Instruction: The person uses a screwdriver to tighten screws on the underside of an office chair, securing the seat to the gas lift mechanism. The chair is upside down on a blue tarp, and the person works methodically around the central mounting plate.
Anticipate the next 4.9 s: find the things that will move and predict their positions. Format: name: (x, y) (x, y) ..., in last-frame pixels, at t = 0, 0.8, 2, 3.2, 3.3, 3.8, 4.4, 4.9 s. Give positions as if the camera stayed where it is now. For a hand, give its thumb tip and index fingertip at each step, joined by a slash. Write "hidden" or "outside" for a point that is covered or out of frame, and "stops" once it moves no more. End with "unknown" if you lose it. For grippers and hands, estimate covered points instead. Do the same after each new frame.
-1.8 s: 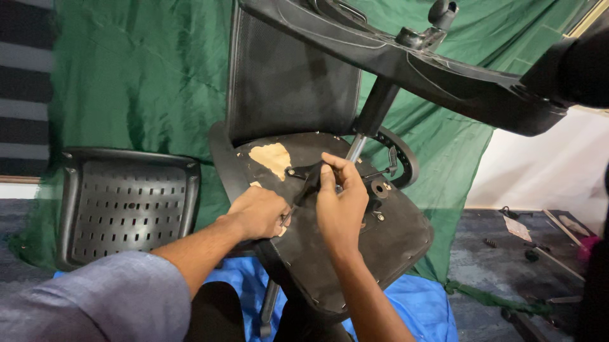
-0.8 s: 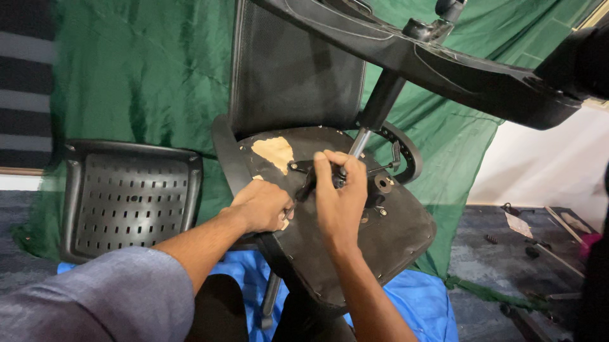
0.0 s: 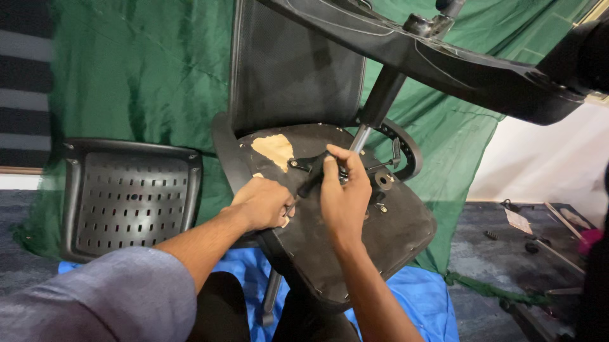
left hand: (282, 222)/(287, 216) (294, 219)/(293, 209) (289, 206)/(294, 208) (282, 219)/(289, 212) (278, 213)/(286, 212) (280, 214)/(290, 211) (282, 220)/(287, 215) (285, 216)/(283, 214)
right hand: (327, 159)/(329, 151) (317, 159)/(329, 147) (319, 152)/(323, 146) (321, 150)/(324, 151) (323, 152)/(324, 151) (315, 155)/(314, 145) (306, 161)/(312, 156) (314, 152)/(323, 153)

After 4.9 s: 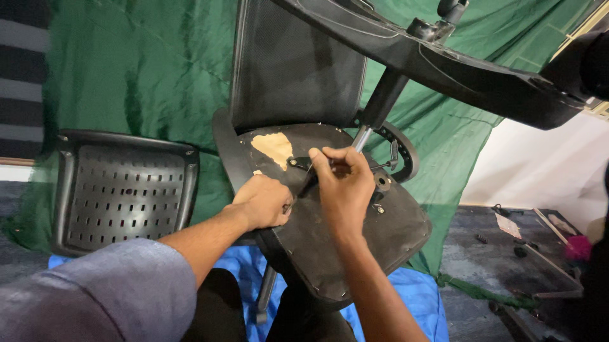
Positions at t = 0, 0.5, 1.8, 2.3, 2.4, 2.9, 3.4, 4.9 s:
right hand: (316, 152)/(325, 154) (315, 154)/(317, 149) (313, 158)/(318, 151) (322, 161)/(329, 158) (328, 155)/(332, 149) (308, 160)/(314, 150) (305, 161)/(315, 160) (299, 161)/(309, 159)

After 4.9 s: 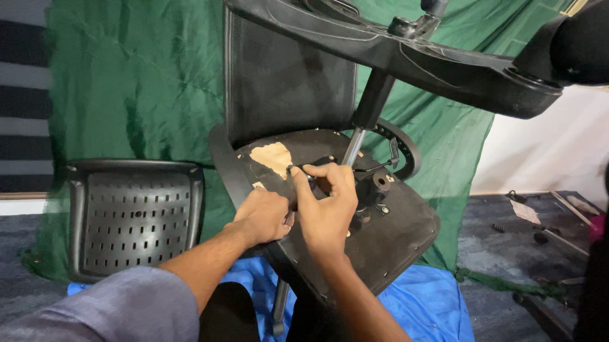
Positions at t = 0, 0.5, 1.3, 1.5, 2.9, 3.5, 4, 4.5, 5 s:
right hand: (297, 172)/(307, 170) (300, 171)/(308, 168) (302, 167)/(303, 162) (302, 169)/(307, 158) (299, 164)/(303, 160) (300, 168)/(311, 163) (296, 169)/(310, 154) (295, 167)/(303, 161) (300, 163)/(307, 156)

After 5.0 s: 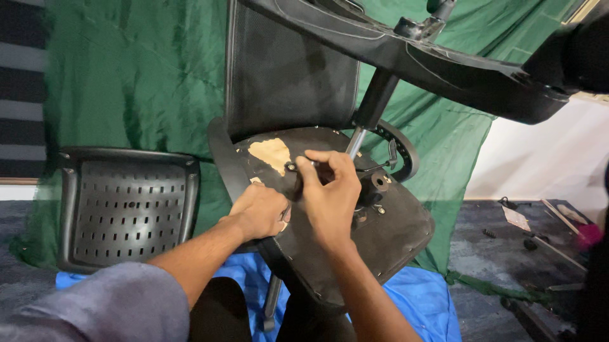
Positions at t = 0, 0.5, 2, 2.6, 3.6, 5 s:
left hand: (282, 222)/(281, 222) (279, 223)/(277, 217) (279, 225)/(273, 221) (280, 225)/(267, 219) (279, 225)/(273, 222) (276, 225)/(267, 221)

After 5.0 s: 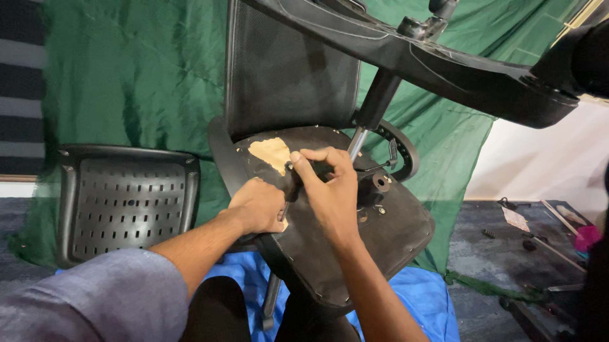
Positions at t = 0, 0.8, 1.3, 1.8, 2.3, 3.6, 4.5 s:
right hand: (299, 159)/(303, 155) (308, 158)/(310, 152) (309, 159)/(311, 151) (308, 157)/(312, 154) (312, 157)/(315, 151) (311, 160)/(314, 146) (319, 159)/(323, 149)

